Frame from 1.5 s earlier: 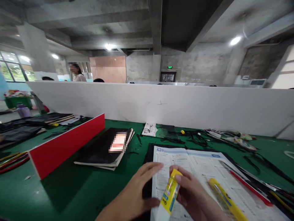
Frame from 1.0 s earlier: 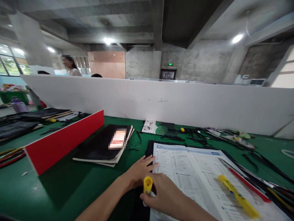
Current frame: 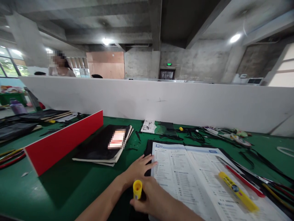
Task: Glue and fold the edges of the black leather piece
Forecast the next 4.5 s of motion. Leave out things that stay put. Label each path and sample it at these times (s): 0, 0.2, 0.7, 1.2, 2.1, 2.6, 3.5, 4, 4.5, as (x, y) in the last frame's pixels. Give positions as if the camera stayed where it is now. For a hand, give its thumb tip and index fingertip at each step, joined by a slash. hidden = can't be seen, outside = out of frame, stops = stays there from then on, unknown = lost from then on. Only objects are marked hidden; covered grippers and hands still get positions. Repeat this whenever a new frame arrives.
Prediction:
small yellow glue stick with white tip: (137, 192) (139, 192) (138, 189) (141, 191) (143, 183) (140, 192) (142, 196) (143, 192) (166, 146)
right hand: (134, 204)/(136, 197) (132, 203)/(135, 196) (132, 203)/(134, 196) (136, 203)/(137, 196) (138, 199)/(140, 197) (137, 202)/(138, 197) (138, 211)/(141, 201) (135, 210)/(136, 199) (162, 156)/(159, 141)

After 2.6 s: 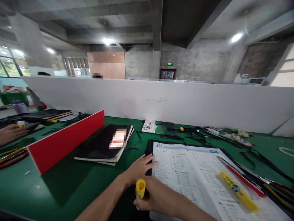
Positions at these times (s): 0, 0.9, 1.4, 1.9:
small yellow glue stick with white tip: (140, 191) (143, 195) (144, 191) (166, 145)
left hand: (153, 179)/(159, 163) (155, 181)/(159, 163) (155, 180)/(159, 163) (157, 184)/(159, 162)
right hand: (137, 201)/(139, 196) (139, 210)/(142, 200) (136, 209)/(137, 198) (162, 156)/(160, 141)

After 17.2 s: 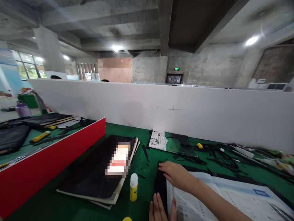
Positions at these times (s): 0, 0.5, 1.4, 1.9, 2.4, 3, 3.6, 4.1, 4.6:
small yellow glue stick with white tip: (134, 187) (147, 173) (162, 155) (170, 150) (164, 156) (161, 158) (167, 161) stops
right hand: (166, 173)/(158, 170) (164, 176)/(154, 169) (160, 162)/(158, 160) (168, 153)/(166, 152) (164, 153)/(167, 153) (157, 160)/(161, 158) (165, 161)/(166, 159) stops

